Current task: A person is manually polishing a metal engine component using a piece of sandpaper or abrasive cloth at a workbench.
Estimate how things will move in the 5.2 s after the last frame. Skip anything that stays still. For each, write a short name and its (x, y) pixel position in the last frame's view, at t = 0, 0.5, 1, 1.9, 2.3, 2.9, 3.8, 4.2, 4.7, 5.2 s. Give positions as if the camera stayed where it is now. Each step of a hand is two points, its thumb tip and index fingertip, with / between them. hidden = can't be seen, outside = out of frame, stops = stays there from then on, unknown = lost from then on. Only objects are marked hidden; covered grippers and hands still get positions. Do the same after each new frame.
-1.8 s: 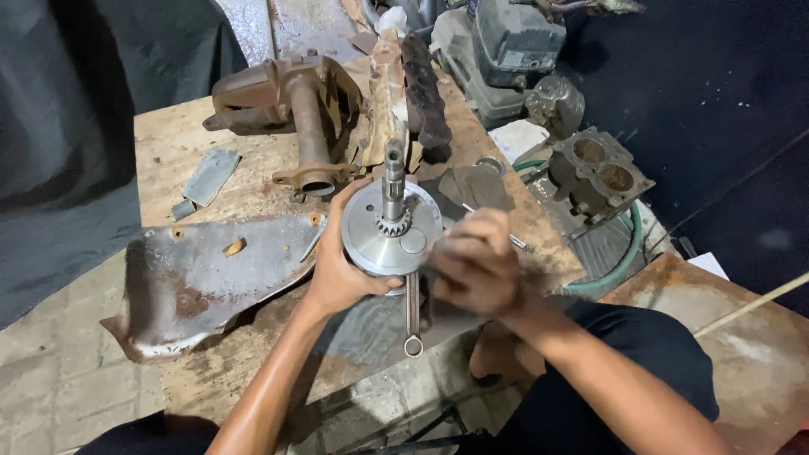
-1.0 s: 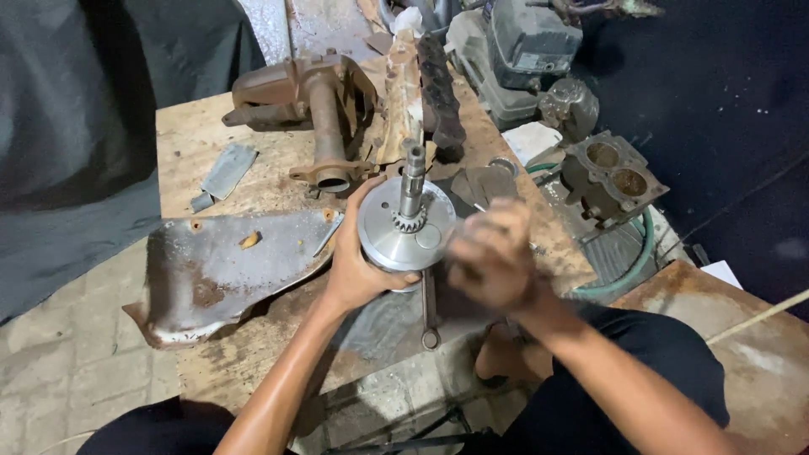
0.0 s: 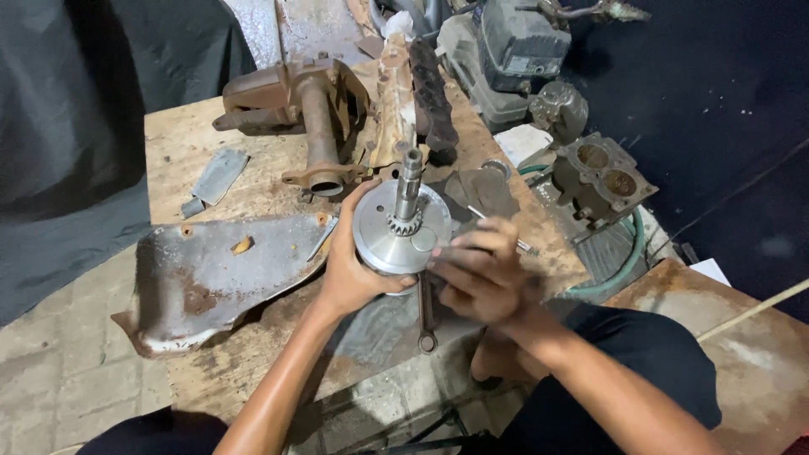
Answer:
folded piece of grey sandpaper: (444, 254) (454, 225) (443, 255) (448, 241) (440, 256) (451, 234) (457, 226) (455, 230) (455, 235) (451, 248)
right hand: (437, 278)/(430, 272) (459, 247)/(453, 230) (437, 283)/(431, 267) (448, 259)/(445, 249) (437, 291)/(430, 270) (459, 249)/(453, 243) (457, 238)/(454, 229) (461, 244)/(451, 235) (456, 255)/(447, 248) (450, 266)/(443, 255)

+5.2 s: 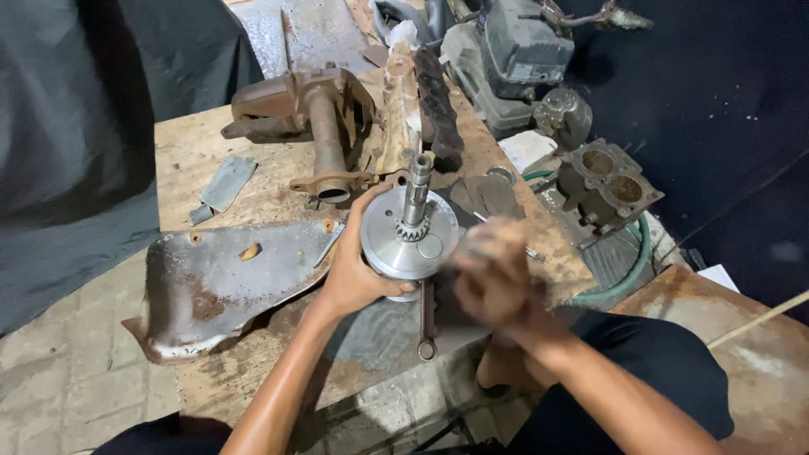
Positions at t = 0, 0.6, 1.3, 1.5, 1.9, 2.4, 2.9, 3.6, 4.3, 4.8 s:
folded piece of grey sandpaper: (458, 254) (461, 235) (464, 233) (460, 234) (458, 233) (549, 162) (522, 159) (467, 227) (467, 231) (479, 227)
left hand: (423, 291)/(386, 185) (424, 287)/(386, 185) (424, 289)/(385, 185) (424, 291)/(385, 184) (426, 288)/(386, 184) (425, 289)/(385, 186) (430, 287)/(382, 188) (447, 280)/(365, 194) stops
right hand: (457, 272)/(449, 261) (473, 242)/(463, 237) (468, 252)/(455, 245) (468, 245)/(457, 238) (471, 242)/(457, 237) (548, 168)/(537, 163) (543, 158)/(517, 158) (461, 228)/(460, 212) (461, 214)/(470, 200) (480, 217)/(481, 210)

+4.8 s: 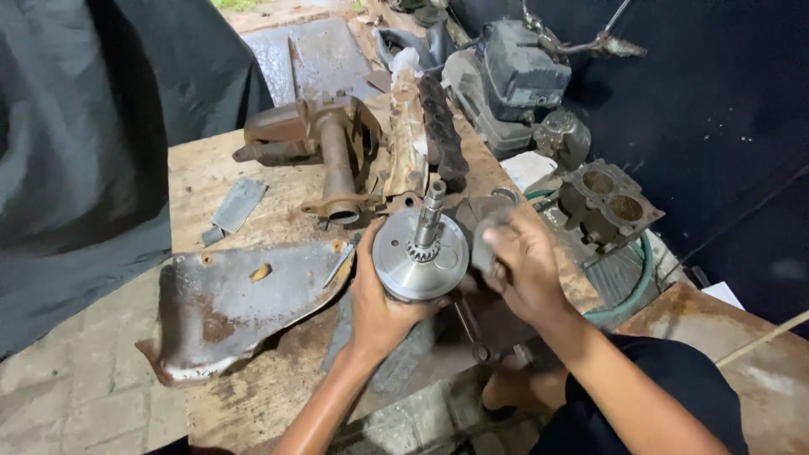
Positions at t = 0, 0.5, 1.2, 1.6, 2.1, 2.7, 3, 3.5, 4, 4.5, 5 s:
folded piece of grey sandpaper: (485, 244) (476, 253) (475, 250) (474, 261) (475, 232) (468, 270) (475, 249) (470, 269) (478, 244) (473, 244) (475, 259)
right hand: (487, 235)/(487, 227) (469, 267)/(473, 255) (471, 248)/(476, 237) (468, 267)/(478, 262) (466, 240)/(476, 229) (465, 267)/(479, 263) (464, 257)/(477, 250) (469, 260)/(482, 250) (469, 245)/(481, 235) (471, 237)/(483, 224) (472, 268)/(479, 259)

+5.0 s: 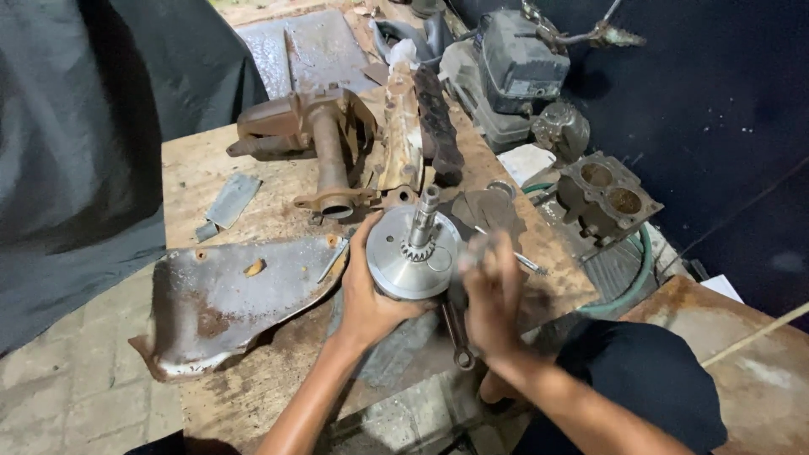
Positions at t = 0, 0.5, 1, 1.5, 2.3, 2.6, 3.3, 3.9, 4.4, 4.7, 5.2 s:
folded piece of grey sandpaper: (469, 257) (469, 257) (474, 222) (465, 251) (468, 245) (499, 234) (491, 232) (497, 215) (502, 237) (508, 238) (469, 247)
left hand: (441, 301)/(379, 212) (443, 304)/(382, 215) (439, 302)/(378, 213) (441, 307)/(383, 213) (438, 306)/(380, 207) (437, 304)/(381, 208) (418, 306)/(392, 198) (457, 292)/(381, 190) (421, 310)/(394, 195) (412, 315)/(395, 201) (427, 305)/(403, 195)
right hand: (465, 266)/(473, 257) (467, 257)/(477, 245) (466, 227)/(478, 206) (455, 253)/(466, 238) (470, 242)/(480, 228) (493, 229)/(506, 212) (494, 225)/(482, 223) (495, 218)/(490, 209) (493, 236)/(488, 222) (505, 232)/(499, 222) (481, 256)/(470, 227)

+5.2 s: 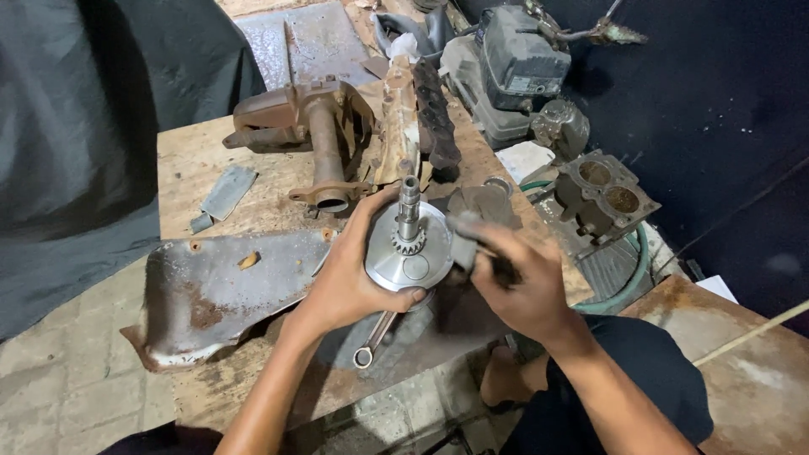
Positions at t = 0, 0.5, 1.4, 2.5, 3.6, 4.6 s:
folded piece of grey sandpaper: (464, 241) (453, 266) (448, 275) (445, 279) (461, 245) (461, 243)
left hand: (421, 299)/(398, 189) (422, 300)/(398, 189) (421, 301)/(396, 196) (414, 301)/(399, 206) (417, 298)/(395, 205) (418, 295)/(393, 199)
right hand: (476, 251)/(466, 221) (449, 287)/(441, 287) (447, 292)/(441, 283) (442, 307)/(432, 295) (455, 265)/(454, 258) (462, 265)/(454, 258)

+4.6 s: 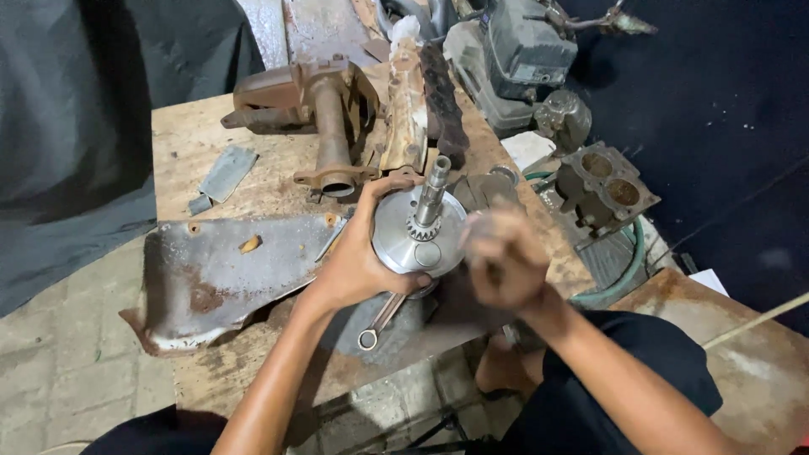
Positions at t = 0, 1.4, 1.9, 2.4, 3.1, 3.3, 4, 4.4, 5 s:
folded piece of grey sandpaper: (471, 231) (468, 238) (462, 256) (456, 258) (451, 257) (466, 228) (471, 228) (467, 240) (476, 225)
left hand: (428, 282)/(405, 184) (430, 282)/(407, 186) (427, 287)/(406, 187) (429, 300)/(401, 169) (422, 301)/(406, 169) (421, 299)/(398, 173) (454, 291)/(398, 199) (442, 296)/(394, 205) (442, 297)/(403, 198)
right hand: (472, 254)/(463, 246) (468, 253)/(462, 246) (457, 278)/(451, 266) (452, 283)/(446, 268) (448, 274)/(442, 270) (462, 247)/(460, 242) (470, 237)/(464, 233) (458, 259)/(458, 253) (473, 246)/(468, 234)

